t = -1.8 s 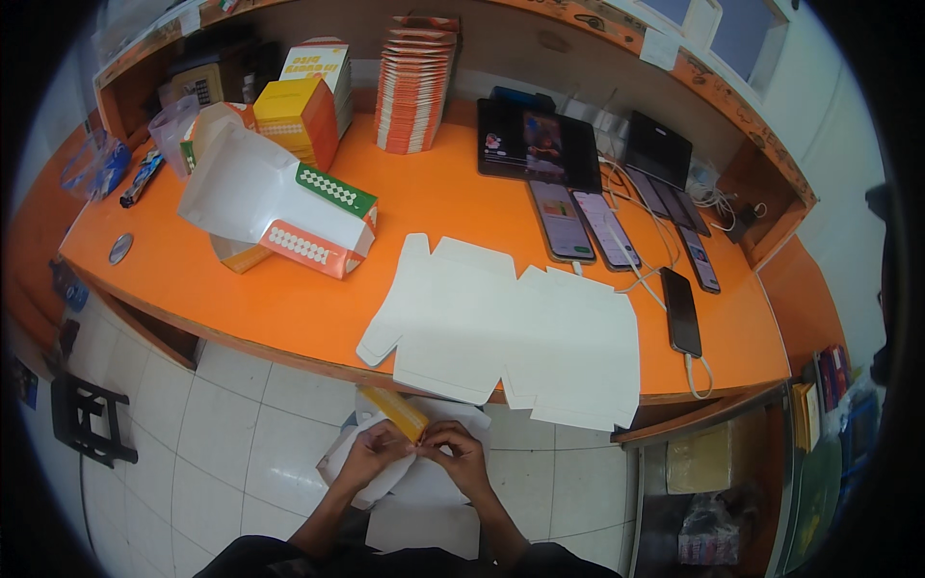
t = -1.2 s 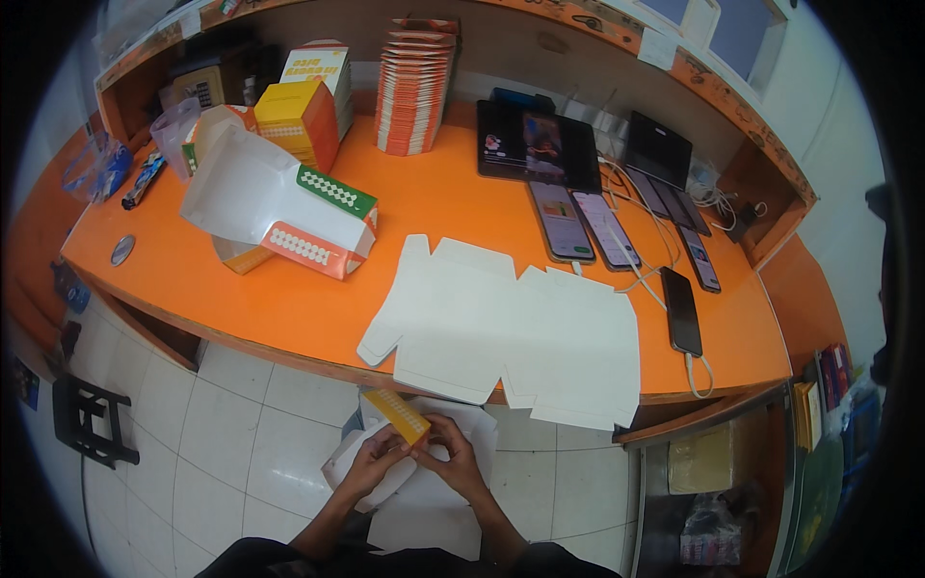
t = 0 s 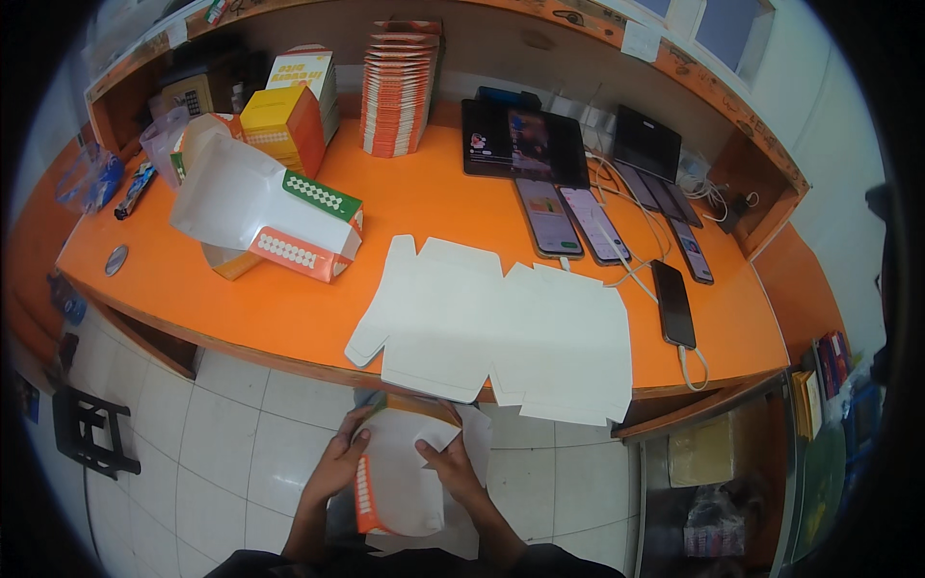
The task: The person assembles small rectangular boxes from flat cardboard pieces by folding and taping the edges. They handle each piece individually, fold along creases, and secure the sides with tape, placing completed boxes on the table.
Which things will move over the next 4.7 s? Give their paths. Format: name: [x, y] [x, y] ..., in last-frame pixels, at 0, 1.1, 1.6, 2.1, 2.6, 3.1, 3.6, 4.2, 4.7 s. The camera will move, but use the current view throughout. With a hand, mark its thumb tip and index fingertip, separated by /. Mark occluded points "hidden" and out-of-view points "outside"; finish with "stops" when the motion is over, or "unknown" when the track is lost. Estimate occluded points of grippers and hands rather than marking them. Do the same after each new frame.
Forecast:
orange, green and yellow cardboard box: [405, 465] [420, 452] [408, 448] [396, 435] [388, 435] [384, 431] [382, 430] [356, 450] [366, 450]
left hand: [370, 433]/[371, 410] [380, 463]/[384, 444] [387, 462]/[394, 458] [392, 465]/[379, 433] [390, 468]/[376, 434] [386, 460]/[379, 436] [384, 455]/[368, 426] [374, 465]/[355, 449] [380, 465]/[370, 437]
right hand: [418, 440]/[438, 404] [426, 439]/[451, 418] [417, 436]/[434, 421] [417, 453]/[420, 431] [405, 468]/[409, 425] [405, 457]/[404, 431] [406, 448]/[404, 431] [391, 461]/[386, 455] [407, 456]/[399, 446]

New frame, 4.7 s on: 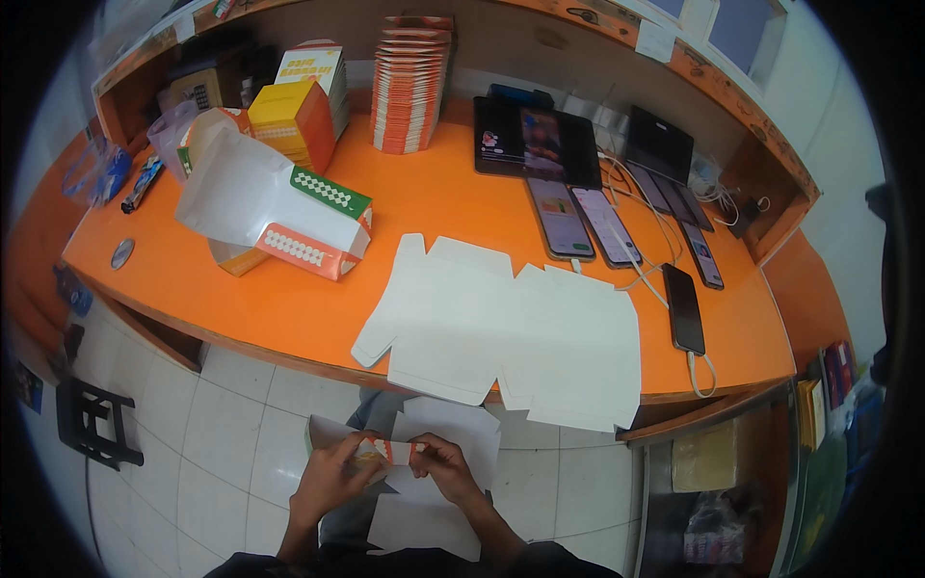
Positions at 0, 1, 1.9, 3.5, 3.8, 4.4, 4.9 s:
orange, green and yellow cardboard box: [370, 449] [369, 449] [371, 449] [393, 453] [401, 471] [335, 510] [315, 282]
left hand: [384, 464]/[374, 436] [378, 459]/[372, 437] [380, 458]/[373, 436] [373, 474]/[362, 439] [390, 499]/[369, 431] [270, 460]/[278, 432] [293, 338]/[294, 310]
right hand: [412, 456]/[404, 446] [412, 453]/[402, 446] [412, 456]/[403, 445] [407, 476]/[404, 458] [427, 471]/[414, 451] [429, 499]/[406, 457] [426, 490]/[407, 460]

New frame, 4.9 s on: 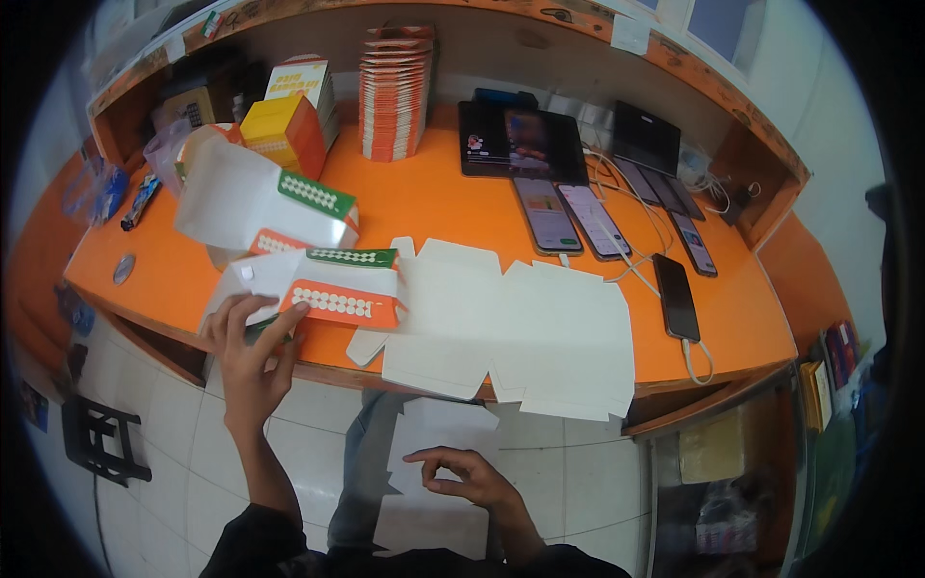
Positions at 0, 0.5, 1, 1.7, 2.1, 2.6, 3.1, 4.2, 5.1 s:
left hand: [292, 343]/[290, 315] [265, 310]/[241, 288] [270, 334]/[228, 316] [318, 402]/[291, 402] [410, 452]/[404, 417] [396, 442]/[386, 419] [397, 440]/[381, 417] [398, 447]/[385, 424] [397, 449]/[396, 438]
right hand: [428, 488]/[408, 460] [487, 485]/[478, 463] [562, 422]/[575, 377] [570, 453]/[583, 410] [466, 451]/[462, 426] [428, 433]/[430, 410] [416, 438]/[416, 411] [397, 448]/[401, 420] [414, 452]/[411, 427]

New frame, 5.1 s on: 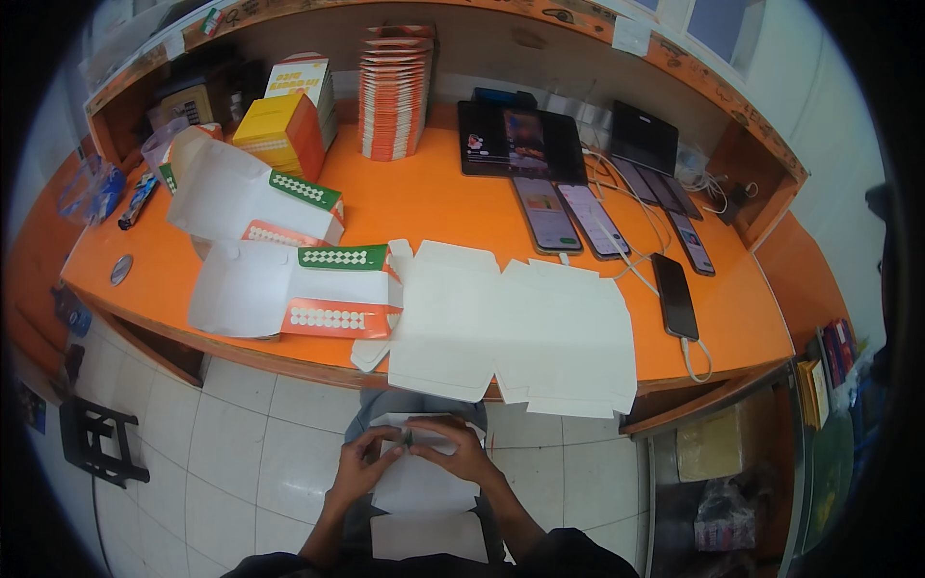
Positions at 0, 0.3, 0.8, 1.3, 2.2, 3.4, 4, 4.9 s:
white cardboard box blank with printed underside: [425, 486] [426, 486] [424, 486] [425, 482] [422, 490] [431, 497] [443, 495] [442, 496]
left hand: [398, 448]/[396, 438] [398, 443]/[394, 444] [380, 425]/[375, 426] [400, 437]/[393, 434] [403, 442]/[392, 431] [429, 464]/[424, 431] [429, 464]/[424, 420] [439, 468]/[424, 428]
right hand: [415, 451]/[411, 426] [424, 441]/[426, 425] [425, 448]/[427, 444] [433, 441]/[436, 435] [409, 456]/[415, 439] [441, 432]/[433, 431] [441, 424]/[438, 410] [427, 441]/[439, 412]

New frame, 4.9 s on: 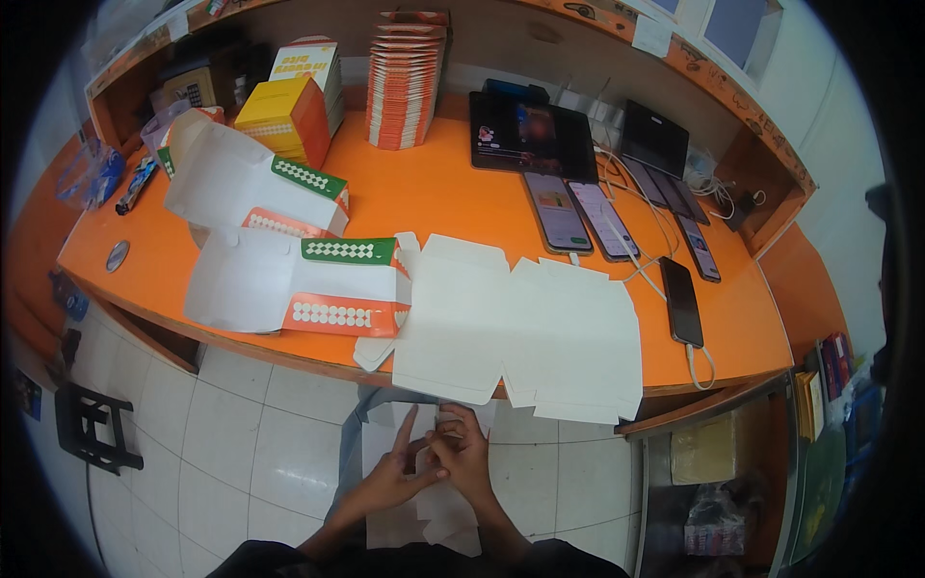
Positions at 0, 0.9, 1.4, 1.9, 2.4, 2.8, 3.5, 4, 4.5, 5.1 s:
white cardboard box blank with printed underside: [441, 496] [444, 491] [445, 490] [440, 486] [437, 483] [424, 448] [455, 440] [465, 449] [463, 438] [453, 439]
left hand: [438, 467]/[423, 425] [419, 435]/[417, 427] [419, 447]/[419, 440] [415, 442]/[414, 438] [435, 458]/[431, 424] [395, 423]/[389, 420] [400, 458]/[397, 449] [409, 463]/[406, 446] [403, 462]/[404, 445] [400, 440]/[399, 436]
right hand: [427, 438]/[440, 410] [440, 439]/[445, 422] [424, 443]/[430, 433] [429, 445]/[426, 434] [437, 426]/[435, 423] [398, 460]/[410, 434] [417, 457]/[418, 454] [416, 464]/[415, 455] [415, 457]/[416, 449] [405, 453]/[398, 443]

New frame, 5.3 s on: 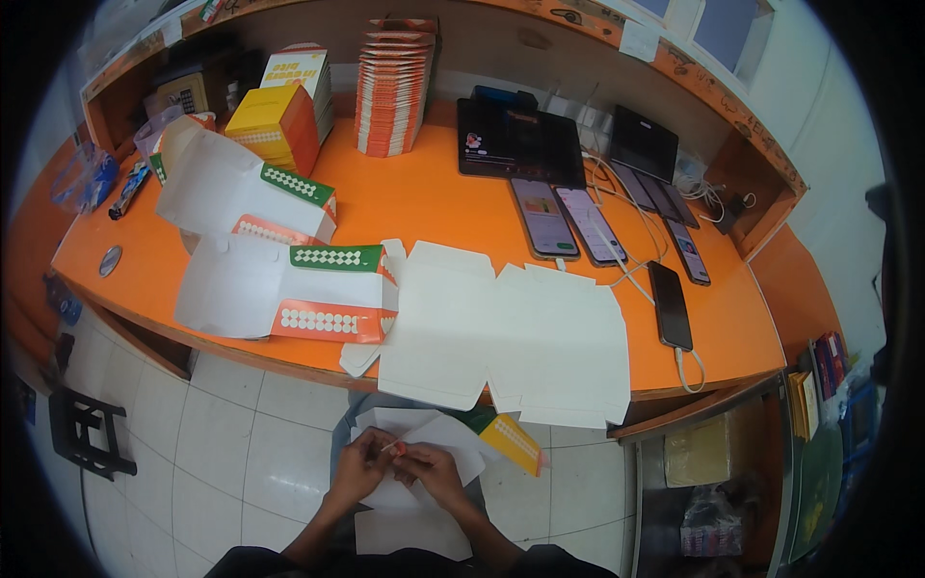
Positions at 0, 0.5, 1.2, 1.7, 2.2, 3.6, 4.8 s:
white cardboard box blank with printed underside: [444, 444] [444, 447] [446, 428] [394, 432] [406, 432] stops
left hand: [394, 448]/[391, 445] [391, 452]/[391, 451] [393, 442]/[394, 432] [339, 418]/[340, 415] [357, 432]/[349, 417] [427, 459]/[428, 447] [422, 456]/[417, 448]
right hand: [397, 460]/[392, 453] [398, 458]/[395, 452] [398, 443]/[394, 438] [434, 445]/[456, 430] [412, 459]/[436, 430] [440, 454]/[440, 456] [436, 453]/[429, 453]

